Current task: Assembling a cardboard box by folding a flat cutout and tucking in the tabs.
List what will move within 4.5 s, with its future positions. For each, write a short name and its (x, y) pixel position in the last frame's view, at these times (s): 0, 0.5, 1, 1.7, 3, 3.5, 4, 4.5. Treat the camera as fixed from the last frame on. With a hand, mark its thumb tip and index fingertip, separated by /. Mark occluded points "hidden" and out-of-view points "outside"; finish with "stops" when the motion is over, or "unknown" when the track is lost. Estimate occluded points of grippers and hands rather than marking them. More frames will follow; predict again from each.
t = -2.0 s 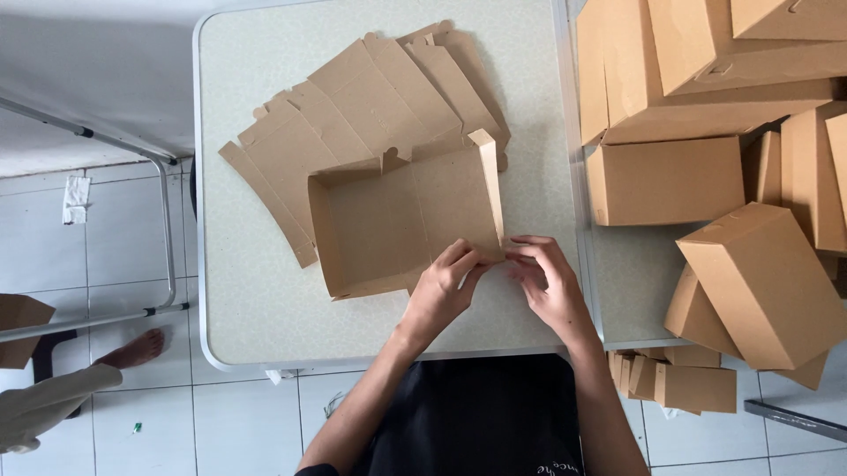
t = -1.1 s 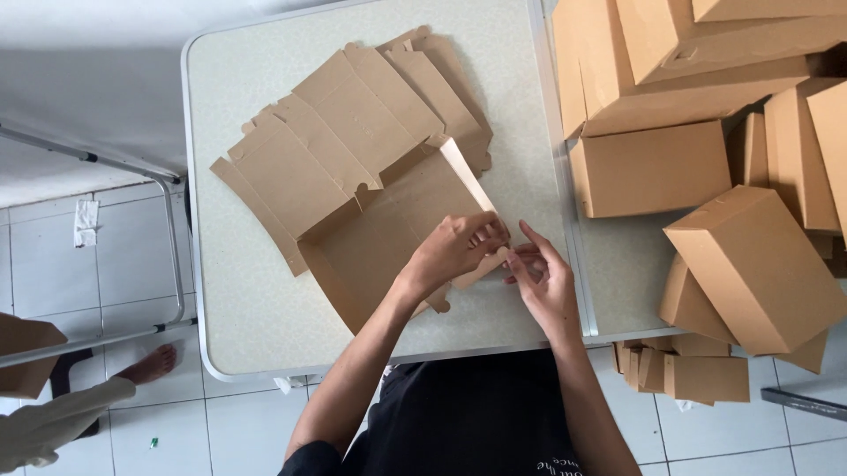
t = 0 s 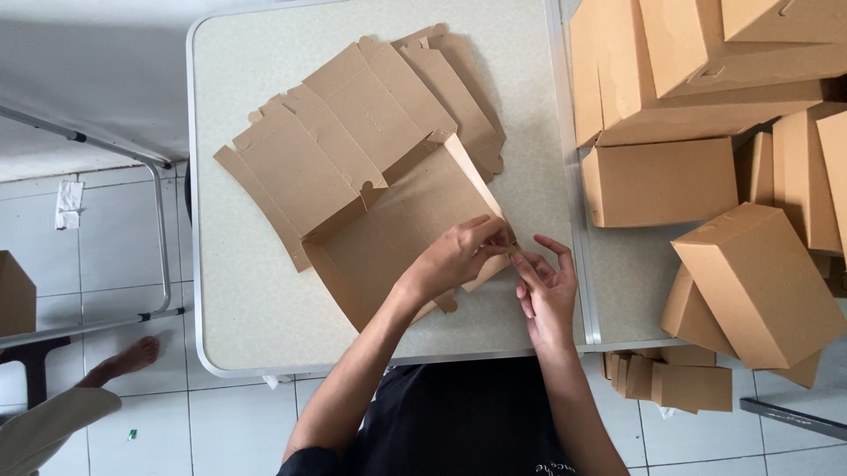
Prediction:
brown cardboard box with hinged lid: (404, 233) (392, 242) (396, 241) (403, 239) (435, 273) (417, 193) stops
left hand: (503, 249)/(506, 244) (496, 281)/(491, 257) (490, 270)/(491, 259) (493, 271)/(494, 266) (479, 207)/(481, 207) (495, 254)/(485, 239) (498, 275)/(484, 275) (485, 272)/(478, 271)
right hand: (518, 257)/(538, 238) (502, 272)/(506, 250) (514, 261)/(507, 252) (522, 262)/(516, 259) (506, 215)/(507, 212) (499, 250)/(507, 251) (494, 257)/(494, 258) (500, 264)/(495, 264)

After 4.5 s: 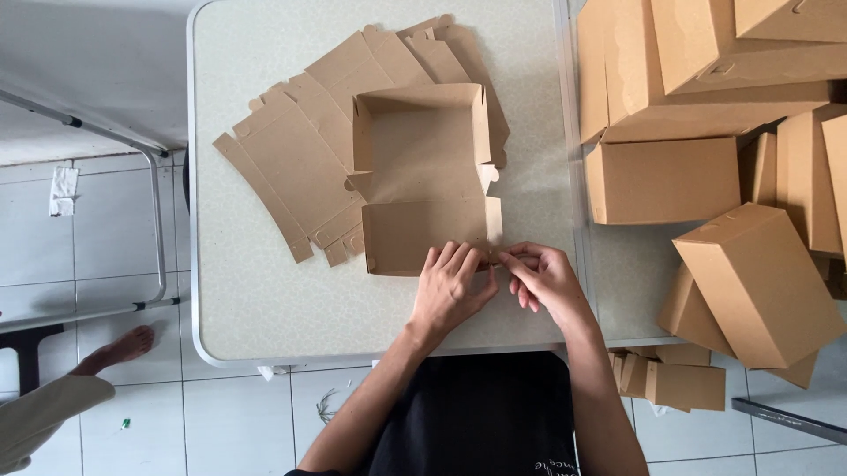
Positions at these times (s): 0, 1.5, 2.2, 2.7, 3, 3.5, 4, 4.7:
brown cardboard box with hinged lid: (426, 181) (440, 170) (446, 171) (451, 175) (457, 176) (469, 176) (467, 166) (465, 165)

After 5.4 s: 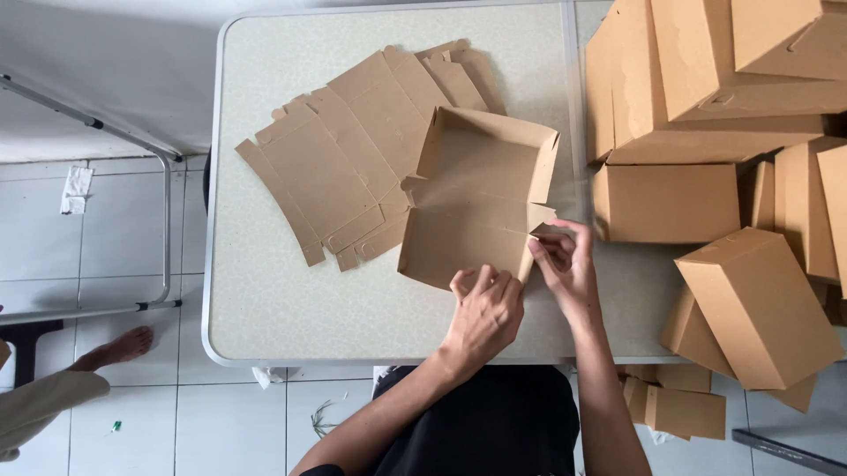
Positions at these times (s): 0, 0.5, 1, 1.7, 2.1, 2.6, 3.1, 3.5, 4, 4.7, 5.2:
brown cardboard box with hinged lid: (479, 201) (477, 202) (470, 207) (474, 226) (479, 241) (492, 214) (495, 208) (498, 208) (504, 196) (499, 204) (496, 208)
left hand: (516, 296)/(513, 298) (415, 218)/(383, 195) (430, 236)/(396, 199) (408, 270)/(422, 221) (415, 298)/(426, 238) (427, 268)/(415, 227) (434, 248)/(425, 229) (431, 254)/(436, 234) (430, 233)/(435, 208) (433, 242)/(432, 233) (440, 218)/(428, 211)
right hand: (531, 244)/(553, 221) (529, 243)/(543, 217) (499, 246)/(514, 211) (546, 270)/(524, 228) (531, 287)/(551, 243) (558, 251)/(560, 239) (551, 241)/(555, 244) (549, 244)/(551, 231) (556, 238)/(559, 226) (562, 234)/(570, 225) (558, 218)/(556, 224)

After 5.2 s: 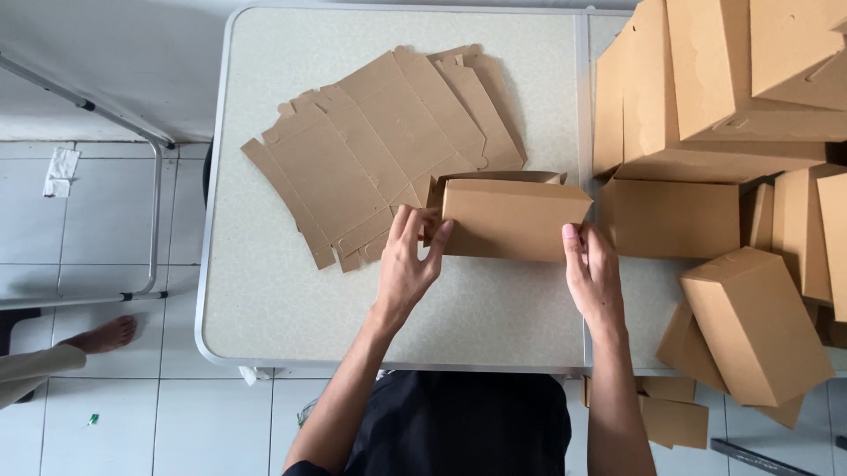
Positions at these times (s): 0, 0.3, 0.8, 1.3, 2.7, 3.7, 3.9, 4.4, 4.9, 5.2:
brown cardboard box with hinged lid: (508, 217) (503, 219) (506, 215) (498, 229) (498, 247) (511, 272) (507, 279) (503, 273) stops
left hand: (453, 225)/(440, 217) (451, 213)/(439, 228) (459, 215)/(451, 192) (453, 198)/(458, 193) (450, 217)/(443, 225) (482, 240)/(476, 230) (482, 240)/(477, 240) (472, 230)/(472, 239) (456, 225)/(469, 241) (450, 223)/(467, 239)
right hand: (569, 229)/(565, 235) (558, 229)/(559, 236) (567, 204)/(562, 177) (561, 209)/(549, 190) (542, 219)/(560, 219) (549, 230)/(557, 240) (546, 233)/(556, 248) (544, 240)/(544, 239) (556, 239)/(547, 249) (548, 233)/(544, 251)

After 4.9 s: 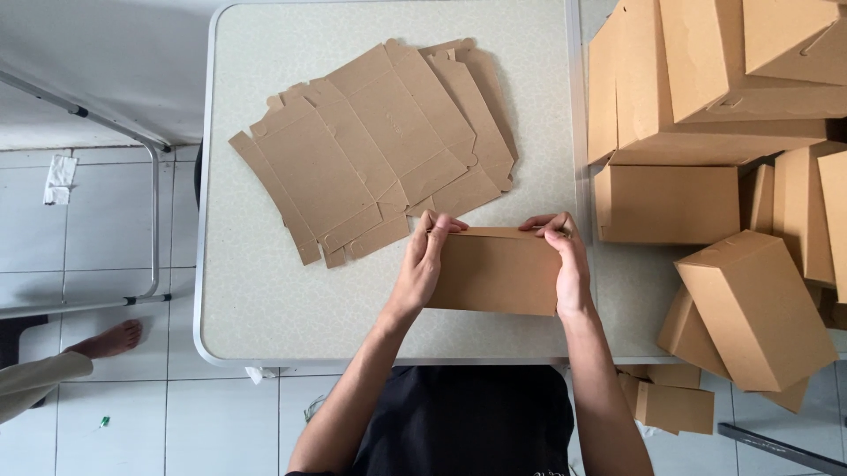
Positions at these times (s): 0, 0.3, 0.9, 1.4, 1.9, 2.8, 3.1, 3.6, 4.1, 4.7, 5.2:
brown cardboard box with hinged lid: (495, 271) (490, 270) (496, 265) (492, 261) (488, 260) (487, 252) (484, 259) (458, 234) (483, 227) (493, 265) (503, 252)
left hand: (446, 219)/(460, 235) (439, 217)/(458, 232) (453, 237)/(455, 226) (439, 219)/(447, 211) (434, 219)/(445, 214) (431, 221)/(455, 215) (415, 217)/(448, 216) (338, 199)/(352, 200) (372, 201)/(378, 186) (390, 220)/(383, 232) (461, 195)/(458, 192)
right hand: (547, 230)/(539, 240) (539, 225)/(536, 242) (534, 230)/(539, 239) (539, 228)/(546, 221) (541, 226)/(539, 219) (485, 259)/(520, 207) (492, 284)/(521, 231) (542, 304)/(518, 279) (471, 288)/(461, 261) (519, 232)/(527, 206) (497, 200)/(497, 185)

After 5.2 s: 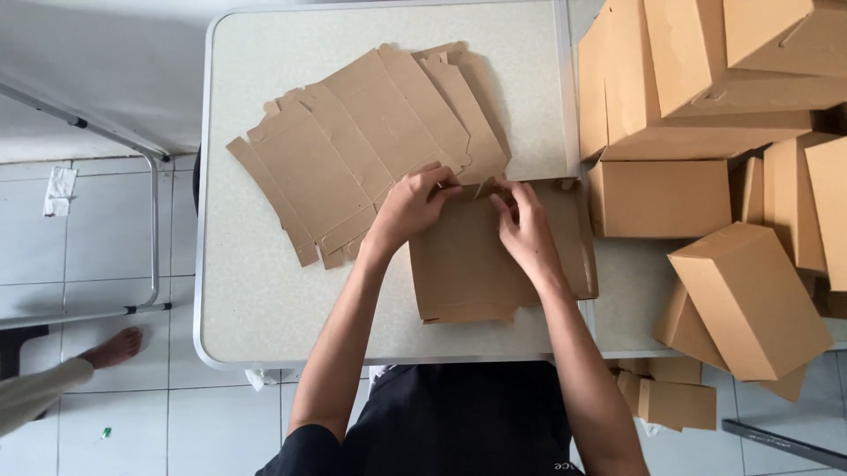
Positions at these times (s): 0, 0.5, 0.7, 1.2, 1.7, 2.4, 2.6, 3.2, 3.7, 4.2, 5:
brown cardboard box with hinged lid: (500, 249) (510, 247) (515, 249) (520, 242) (518, 240) (522, 237) (523, 237) (529, 235) (533, 233) (534, 230) (529, 224)
left hand: (457, 193)/(454, 189) (451, 192)/(453, 188) (456, 198)/(456, 193) (455, 199)/(455, 196) (459, 198)/(458, 196) (459, 204)/(459, 199) (461, 207)/(461, 200) (456, 220)/(454, 198) (442, 211)/(460, 198) (452, 212)/(453, 193) (449, 208)/(464, 187)
right hand: (493, 197)/(494, 182) (496, 194)/(485, 199) (494, 206)/(478, 204) (480, 191)/(472, 198) (485, 211)/(474, 207) (474, 203)/(472, 190) (472, 198)/(471, 191) (486, 210)/(466, 188) (491, 216)/(473, 190) (478, 214)/(474, 198) (474, 236)/(455, 205)

